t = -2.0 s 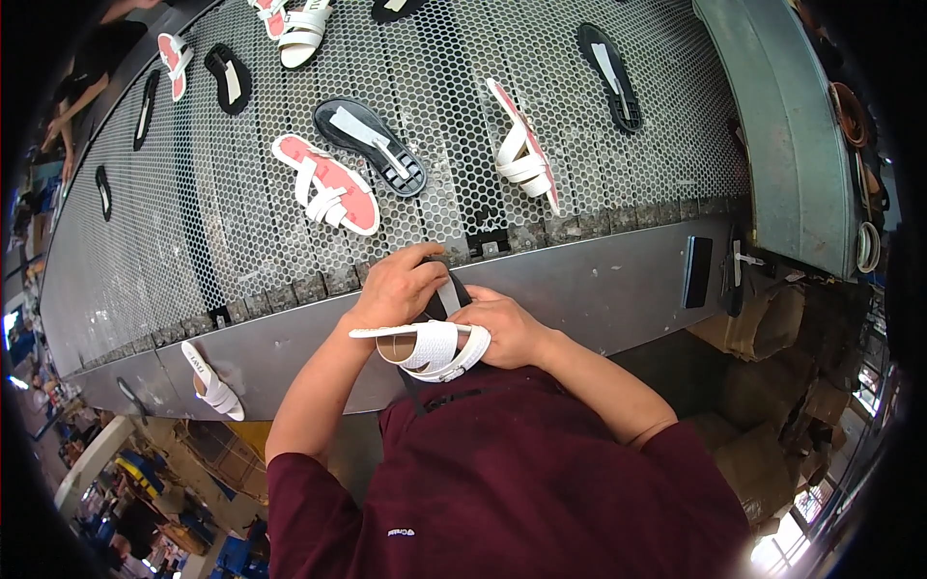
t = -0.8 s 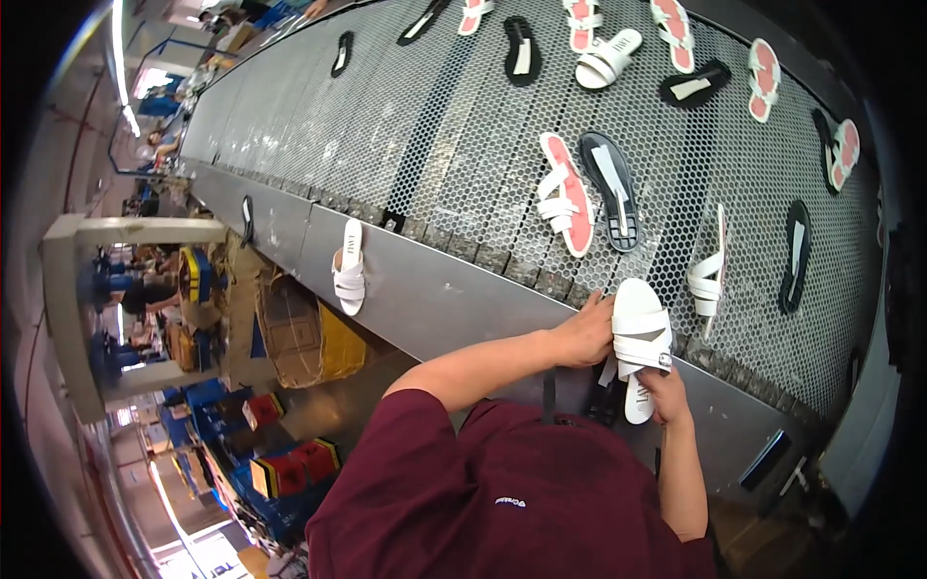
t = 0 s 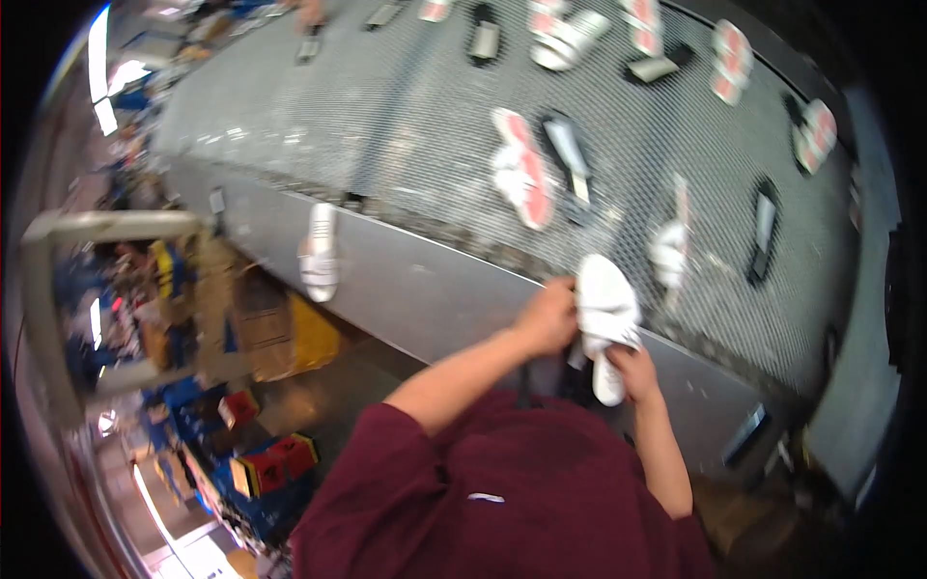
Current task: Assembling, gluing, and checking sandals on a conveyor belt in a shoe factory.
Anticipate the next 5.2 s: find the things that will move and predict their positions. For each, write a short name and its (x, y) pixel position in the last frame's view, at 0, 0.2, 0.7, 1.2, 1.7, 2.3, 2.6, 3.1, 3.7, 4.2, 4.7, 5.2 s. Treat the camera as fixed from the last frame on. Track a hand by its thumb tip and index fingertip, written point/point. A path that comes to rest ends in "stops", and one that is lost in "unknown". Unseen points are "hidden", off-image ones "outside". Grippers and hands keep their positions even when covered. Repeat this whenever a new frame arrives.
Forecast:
white buckled sandal upper: (607, 326) (591, 314) (618, 321) (627, 324) (627, 320) (650, 331) (645, 332) (698, 342) (635, 360) (644, 360) (653, 365) (659, 370)
black sandal sole: (578, 358) (566, 343) (581, 341) (591, 345) (597, 347) (610, 350) (616, 359) (613, 347) (619, 338) (634, 344) (646, 355) (652, 361)
left hand: (585, 313)/(591, 299) (568, 299)/(564, 296) (582, 303)/(578, 284) (600, 313)/(590, 299) (605, 316)/(599, 296) (617, 315)/(618, 310) (630, 329)/(631, 314) (612, 313)/(615, 301) (635, 309)/(637, 300) (633, 294)/(651, 289) (660, 335)/(659, 300) (668, 342)/(665, 307)
right hand: (606, 349)/(601, 338) (596, 340)/(590, 329) (616, 342)/(608, 322) (627, 344)/(618, 328) (629, 342)/(619, 324) (651, 348)/(640, 331) (648, 352)/(636, 336) (678, 375)/(674, 357) (638, 380)/(634, 373) (642, 382)/(638, 373) (650, 389)/(645, 380) (654, 395)/(651, 385)

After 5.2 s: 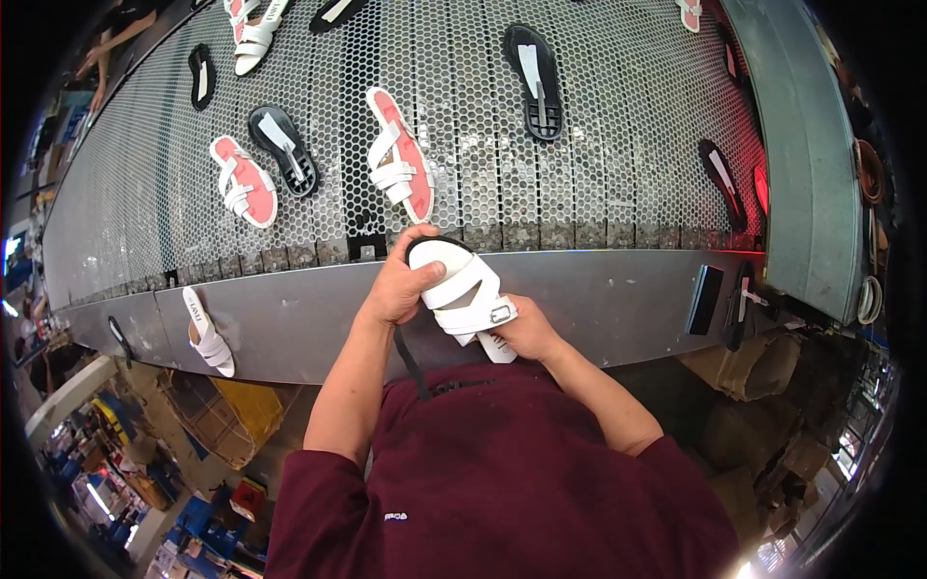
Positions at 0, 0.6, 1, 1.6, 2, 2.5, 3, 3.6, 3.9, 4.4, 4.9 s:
white buckled sandal upper: (463, 297) (483, 301) (497, 302) (516, 303) (519, 307) (539, 319) (563, 303) (587, 303) (605, 301) (623, 301) (636, 309)
black sandal sole: (449, 291) (464, 294) (474, 294) (489, 295) (495, 300) (515, 293) (532, 292) (542, 302) (555, 301) (568, 298) (578, 302)
left hand: (444, 266)/(435, 230) (449, 266)/(445, 238) (467, 267)/(455, 239) (481, 267)/(475, 242) (476, 275)/(471, 261) (485, 280)/(481, 284) (500, 296)/(491, 271) (560, 329)/(575, 293) (571, 324)/(585, 287) (582, 325)/(595, 286) (602, 296)/(584, 272)
right hand: (481, 322)/(472, 313) (491, 323)/(483, 316) (500, 322)/(492, 315) (508, 321)/(503, 315) (511, 323)/(511, 318) (535, 321)/(544, 317) (567, 310)/(570, 319) (583, 324)/(594, 280) (591, 330)/(591, 282) (604, 307)/(601, 282) (619, 288)/(612, 263)

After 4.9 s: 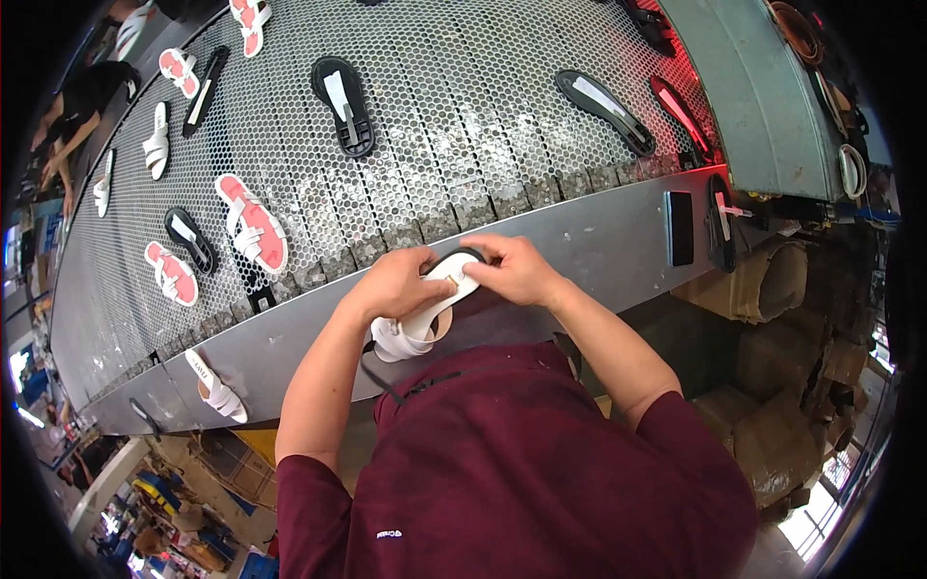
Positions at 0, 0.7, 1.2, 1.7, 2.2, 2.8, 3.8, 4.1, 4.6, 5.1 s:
white buckled sandal upper: (426, 307) (457, 265) (455, 260) (464, 170) (445, 33) stops
black sandal sole: (430, 298) (457, 259) (457, 255) hidden hidden hidden hidden hidden hidden hidden
white buckled sandal upper: (171, 274) (171, 274) (171, 274) (171, 274) (168, 284) (279, 292) (482, 270) (493, 235) (435, 256) (430, 248)
black sandal sole: (190, 239) (190, 239) (190, 239) (190, 239) (190, 239) (190, 239) (190, 278) (314, 277) (404, 248) (425, 253)
left hand: (449, 286)/(436, 265) (414, 268)/(426, 261) (443, 270)/(452, 266) (338, 289)/(338, 285) (185, 297)/(184, 305) (212, 281)/(220, 270) (139, 287)/(145, 268) (231, 265)/(239, 241) (385, 224)/(381, 199) (403, 217)/(397, 196)
right hand: (470, 272)/(465, 247) (465, 252)/(458, 257) (490, 267)/(478, 262) (503, 197)/(490, 191) (422, 204)/(432, 184) (341, 288)/(315, 271) (504, 290)/(501, 286) (507, 258)/(500, 257) (461, 278)/(455, 277) (459, 275)/(456, 276)

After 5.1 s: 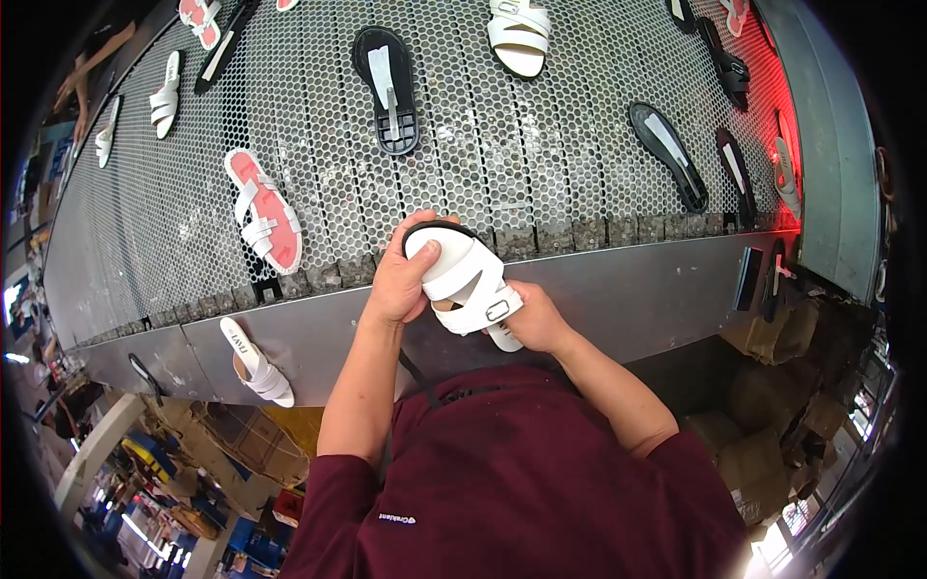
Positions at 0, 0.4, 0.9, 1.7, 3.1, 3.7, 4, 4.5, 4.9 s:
white buckled sandal upper: (463, 285) (473, 284) (480, 292) (509, 308) (567, 290) (585, 291) (599, 307) (616, 284) (635, 280)
black sandal sole: (453, 276) (461, 277) (470, 285) (499, 287) (539, 288) (553, 288) (567, 301) (588, 278) (603, 276)
left hand: (438, 243)/(433, 213) (442, 239)/(443, 218) (456, 262)/(456, 248) (466, 268)/(463, 268) (567, 316)/(587, 273) (584, 317)/(603, 273) (606, 302)/(591, 267) (604, 237)/(593, 234) (597, 284)/(598, 286)
right hand: (485, 307)/(482, 305) (496, 307)/(485, 303) (497, 309)/(492, 305) (523, 315)/(527, 308) (589, 322)/(587, 268) (604, 298)/(598, 272) (622, 290)/(613, 264) (608, 283)/(603, 289) (628, 276)/(619, 279)

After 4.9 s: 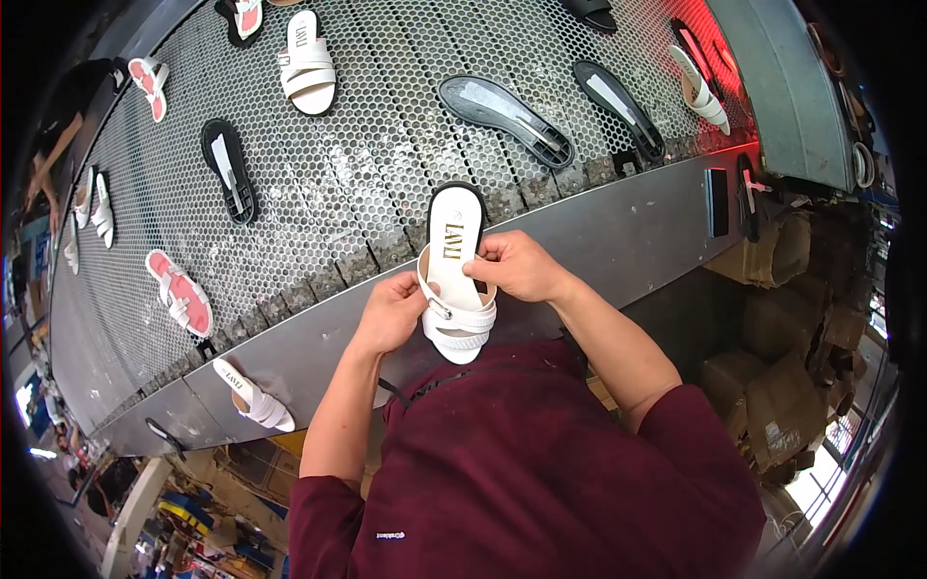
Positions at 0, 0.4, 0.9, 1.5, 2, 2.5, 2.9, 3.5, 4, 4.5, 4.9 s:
white buckled sandal upper: (456, 275) (450, 267) (429, 39) outside stops
white buckled sandal upper: (178, 294) (178, 294) (179, 279) (305, 272) (500, 230) (571, 238) (557, 235) (508, 245) (526, 234) (534, 230) (544, 230)
black sandal sole: (229, 171) (229, 171) (229, 171) (229, 171) (236, 168) (452, 228) (468, 236) (491, 224) (510, 231) (518, 229) (528, 228)
left hand: (436, 285)/(444, 285) (429, 276)/(437, 276) (206, 290)/(184, 306) (283, 291)/(282, 260) (270, 197)/(238, 193) (486, 278)/(453, 261) (430, 199)/(395, 188) (443, 198)/(448, 171) (490, 206)/(472, 177) (496, 200)/(480, 178) (504, 199)/(488, 179)
right hand: (465, 268)/(463, 273) (480, 284)/(462, 263) (444, 90)/(448, 71) (383, 242)/(337, 218) (536, 262)/(530, 237) (582, 258)/(578, 252) (564, 255)/(554, 250) (521, 271)/(512, 269) (531, 266)/(524, 270) (538, 264)/(528, 264) (547, 263)/(535, 264)

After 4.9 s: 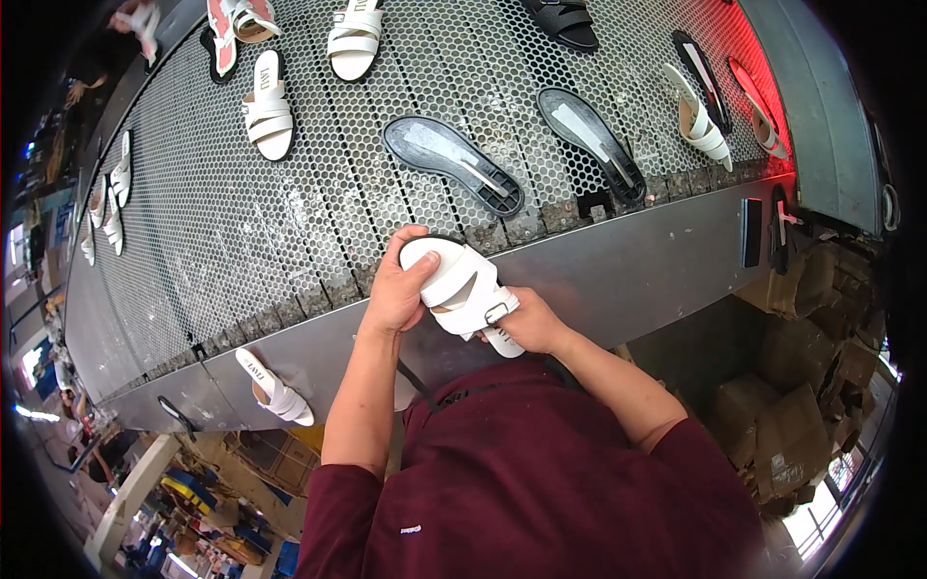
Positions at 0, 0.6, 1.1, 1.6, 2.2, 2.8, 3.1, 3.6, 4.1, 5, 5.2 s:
white buckled sandal upper: (462, 292) (477, 289) (486, 287) (503, 294) (521, 276) (528, 264) (527, 264) (549, 260) (563, 260) (604, 275) (610, 266)
black sandal sole: (455, 285) (474, 281) (490, 278) (520, 272) (541, 261) (559, 252) (559, 257) (592, 257) (609, 253) (650, 262) (656, 253)
left hand: (435, 253)/(425, 229) (451, 247)/(452, 234) (460, 253)/(463, 249) (478, 266)/(472, 259) (482, 274)/(481, 269) (511, 293)/(498, 254) (565, 287)/(581, 247) (579, 287)/(596, 244) (593, 286)/(607, 241) (629, 231)/(615, 225) (629, 216)/(615, 213)
right hand: (484, 316)/(474, 314) (497, 313)/(488, 309) (508, 307)/(500, 303) (525, 306)/(531, 299) (549, 290)/(549, 282) (578, 274)/(582, 279) (584, 279)/(589, 277) (599, 289)/(596, 238) (608, 272)/(604, 237) (634, 235)/(622, 225) (633, 237)/(619, 233)

